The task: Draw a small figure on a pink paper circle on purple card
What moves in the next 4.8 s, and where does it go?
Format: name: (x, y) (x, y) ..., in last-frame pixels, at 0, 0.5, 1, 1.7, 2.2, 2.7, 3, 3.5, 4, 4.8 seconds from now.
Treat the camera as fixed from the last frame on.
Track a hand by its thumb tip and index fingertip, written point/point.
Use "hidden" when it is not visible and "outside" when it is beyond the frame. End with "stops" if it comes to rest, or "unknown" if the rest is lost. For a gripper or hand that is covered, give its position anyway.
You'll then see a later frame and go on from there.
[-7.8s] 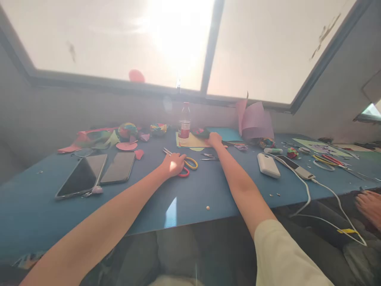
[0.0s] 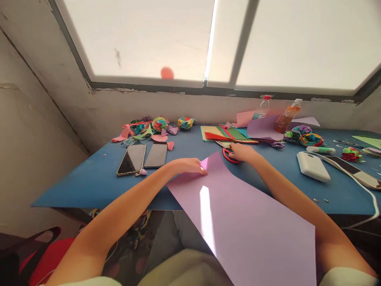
purple card sheet: (244, 218) (217, 186) (199, 165) (209, 169) (210, 170) (212, 166) (210, 164) (217, 163) (212, 160) (208, 157)
red and yellow scissors: (230, 153) (239, 146) (244, 144) (245, 145) (247, 145) stops
right hand: (230, 154)/(231, 151) (239, 147)/(243, 142) (245, 146)/(244, 140) (245, 147)/(242, 142) (250, 144)/(252, 143) (248, 152)/(253, 150) (256, 153)/(254, 150) (245, 139)/(247, 145) (218, 160)/(215, 153) (219, 154)/(217, 151)

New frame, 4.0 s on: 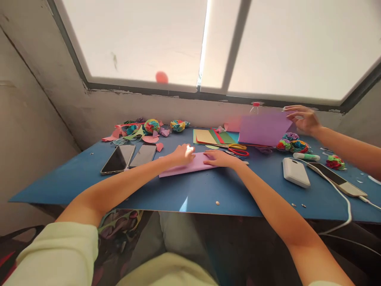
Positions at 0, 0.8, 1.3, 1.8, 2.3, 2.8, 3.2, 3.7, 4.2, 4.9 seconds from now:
purple card sheet: (198, 163) (194, 160) (194, 159) (191, 160) stops
left hand: (195, 156)/(194, 155) (182, 163)/(188, 162) (188, 168)/(191, 162) (188, 162)/(187, 156) stops
right hand: (203, 162)/(203, 156) (206, 157)/(205, 155) (206, 155)/(203, 151) (202, 156)/(200, 152) (199, 160)/(199, 153) (199, 160)/(199, 154) unknown

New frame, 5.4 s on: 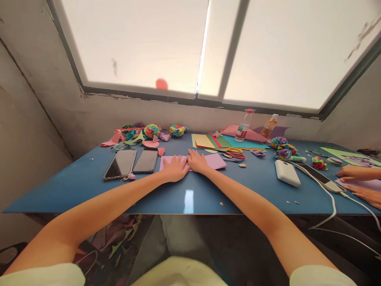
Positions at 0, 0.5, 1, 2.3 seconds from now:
left hand: (189, 166)/(187, 159) (188, 166)/(186, 159) (189, 167)/(186, 160) (213, 130)/(211, 122)
right hand: (187, 157)/(188, 151) (181, 142)/(180, 135) (207, 142)/(205, 135) unknown

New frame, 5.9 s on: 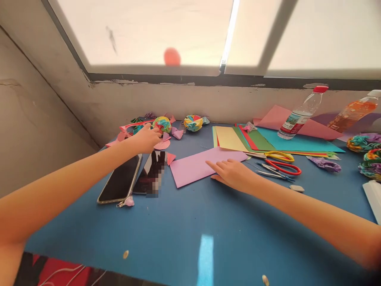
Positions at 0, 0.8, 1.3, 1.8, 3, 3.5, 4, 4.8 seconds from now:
purple card sheet: (205, 166) (217, 184) (222, 185) (221, 185) (218, 185) (214, 184) (216, 185) (213, 199)
pink paper circle with drawing: (162, 141) (197, 182) (197, 187) (205, 188) (203, 187) (204, 187) (198, 177) (198, 189)
blue and silver drawing compass: (274, 172) (274, 172) (261, 167) hidden (191, 162) stops
stack of coloured paper circles: hidden hidden hidden hidden (326, 180) (326, 180) (335, 185) (209, 184)
left hand: (155, 146)/(160, 146) (201, 191)/(197, 198) (177, 201)/(193, 194) (198, 211)/(205, 198) (198, 216)/(203, 201) (196, 214)/(207, 204) (194, 203)/(201, 191) (216, 177)/(216, 169)
right hand: (213, 176)/(209, 167) (214, 204)/(220, 210) (257, 161)/(256, 166) unknown

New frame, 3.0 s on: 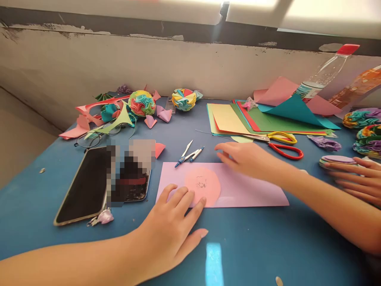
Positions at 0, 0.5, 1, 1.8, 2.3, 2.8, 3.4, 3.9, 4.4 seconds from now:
purple card sheet: (223, 185) (217, 184) (221, 187) (229, 227) stops
pink paper circle with drawing: (202, 187) (203, 186) (195, 175) (198, 196) (198, 196) (198, 196) (198, 196) (198, 196) hidden
stack of coloured paper circles: (337, 163) (337, 163) (342, 168) (223, 196) (225, 202) (220, 191) (220, 193) (221, 189) (217, 183)
left hand: (200, 227)/(204, 204) (197, 224)/(209, 208) (193, 209)/(200, 191) (223, 179)/(219, 164) (211, 187)/(221, 174) (224, 201)/(220, 172) (220, 203)/(223, 189) (226, 207)/(224, 174) (215, 191)/(217, 175)
right hand: (219, 155)/(216, 154) (219, 166)/(212, 160) (322, 167)/(331, 158) (227, 174)/(215, 192) (218, 195)/(220, 190) (216, 201)/(213, 166) (219, 195)/(207, 170) (217, 197)/(217, 167) (218, 191)/(219, 171)

